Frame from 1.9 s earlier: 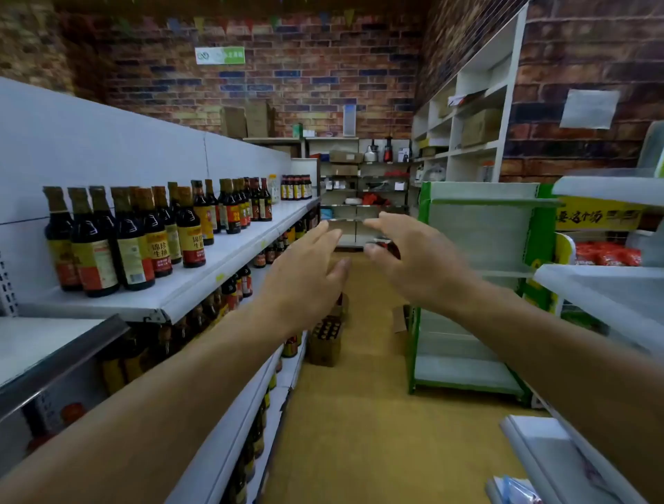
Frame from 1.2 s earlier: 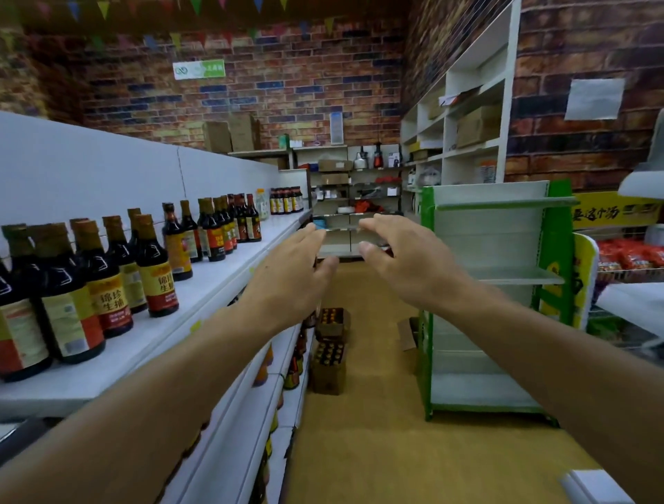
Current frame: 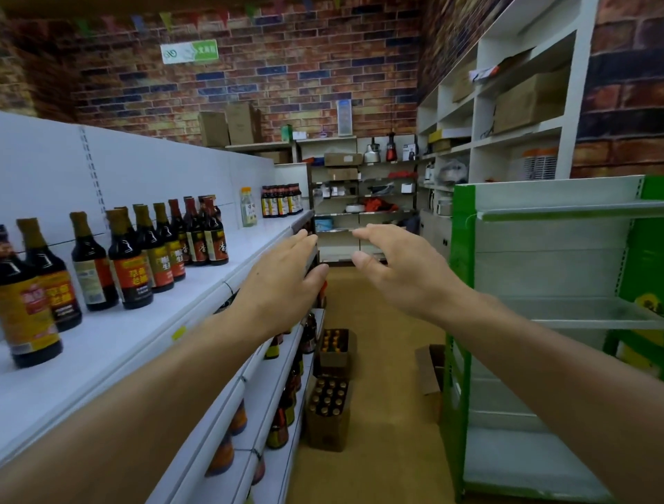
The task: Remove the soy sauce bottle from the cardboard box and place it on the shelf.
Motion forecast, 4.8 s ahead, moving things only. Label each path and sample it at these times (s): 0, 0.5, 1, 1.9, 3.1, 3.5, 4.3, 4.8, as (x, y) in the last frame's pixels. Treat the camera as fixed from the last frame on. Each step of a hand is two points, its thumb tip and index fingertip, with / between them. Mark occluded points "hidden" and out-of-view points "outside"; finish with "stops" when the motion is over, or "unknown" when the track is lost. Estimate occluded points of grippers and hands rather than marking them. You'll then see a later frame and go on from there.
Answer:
left hand: (327, 261)/(316, 228) (322, 217)/(317, 198) (337, 211)/(334, 201) (351, 199)/(348, 192) (311, 200)/(308, 196) (303, 202)/(295, 197) (301, 229)/(298, 225) (311, 259)/(306, 258)
right hand: (354, 249)/(353, 223) (335, 212)/(336, 199) (346, 203)/(345, 200) (358, 192)/(356, 188) (310, 194)/(305, 193) (306, 197)/(298, 196) (302, 225)/(296, 226) (310, 255)/(305, 258)

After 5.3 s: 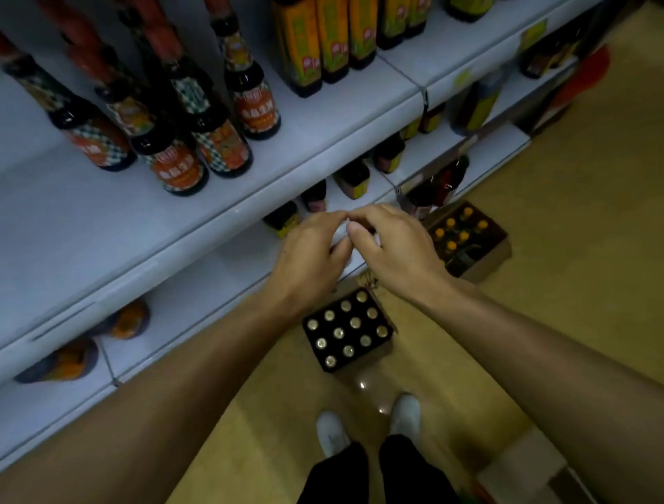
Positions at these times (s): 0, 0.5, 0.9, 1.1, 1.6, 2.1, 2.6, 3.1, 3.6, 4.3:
gold-capped soy sauce bottle with yellow label: (330, 362) (330, 362) (330, 362) (330, 362) (330, 362) (328, 363) (327, 364) (327, 358) (327, 341) (311, 284)
left hand: (350, 231)/(358, 217) (347, 288)/(352, 287) (345, 318)/(350, 308) (340, 339)/(345, 332) (330, 372)/(328, 361) (321, 372)/(321, 359) (323, 371)/(321, 359) (330, 366)/(331, 351) (338, 339)/(337, 334) (328, 292)/(330, 278)
right hand: (351, 220)/(347, 214) (348, 282)/(345, 278) (346, 309)/(344, 308) (344, 329)/(342, 329) (339, 361)/(339, 358) (326, 362)/(325, 355) (327, 358)/(326, 355) (329, 351)/(327, 339) (325, 334)/(321, 319) (307, 288)/(306, 270)

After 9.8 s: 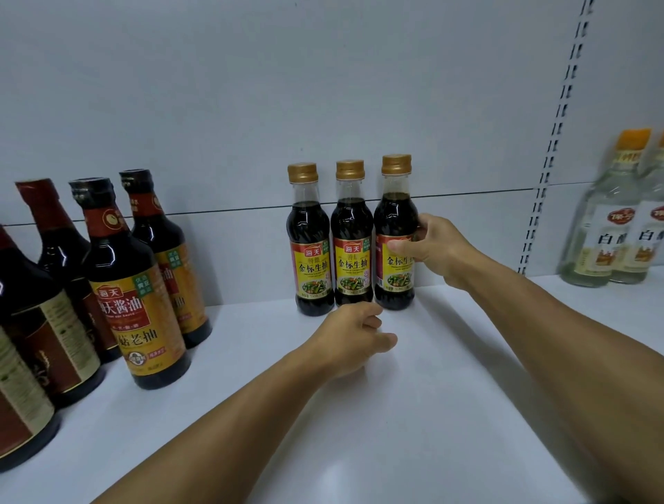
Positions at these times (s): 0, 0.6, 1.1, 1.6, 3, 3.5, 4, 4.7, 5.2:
left hand: (395, 336)/(378, 305) (393, 334)/(378, 303) (408, 343)/(392, 312) (467, 409)/(460, 374) outside outside outside outside outside
right hand: (388, 244)/(390, 224) (387, 245)/(393, 224) (411, 267)/(434, 230) (453, 366)/(434, 371) outside outside outside outside outside

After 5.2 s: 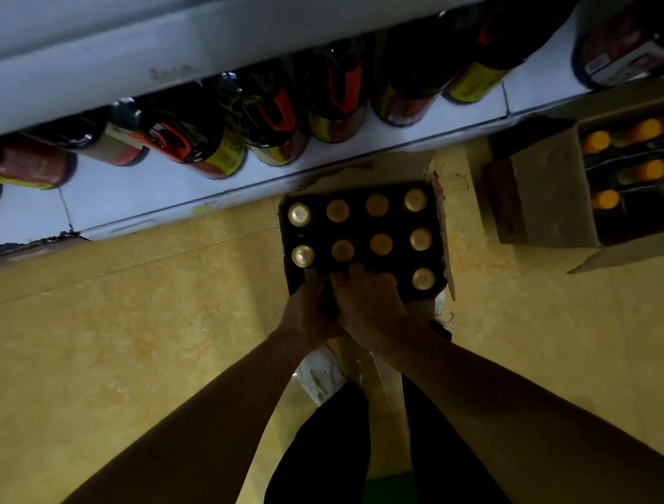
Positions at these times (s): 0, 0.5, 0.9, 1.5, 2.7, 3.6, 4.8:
gold-capped soy sauce bottle with yellow label: (334, 299) (350, 286) hidden hidden hidden hidden hidden
left hand: (333, 280)/(345, 291) (361, 311)/(353, 248) unknown
right hand: (337, 291)/(336, 272) (330, 299)/(336, 244) unknown

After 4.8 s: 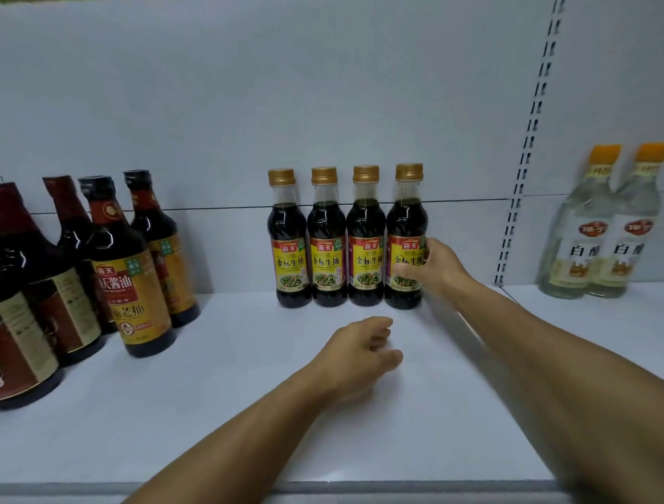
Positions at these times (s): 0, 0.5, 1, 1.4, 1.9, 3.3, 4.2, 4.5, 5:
left hand: (399, 350)/(388, 313) (395, 352)/(389, 317) (396, 367)/(394, 327) (392, 435)/(394, 375) outside outside outside outside outside
right hand: (392, 268)/(402, 247) (393, 264)/(411, 239) (398, 278)/(417, 261) (371, 347)/(382, 315) outside/(391, 459) outside outside outside outside

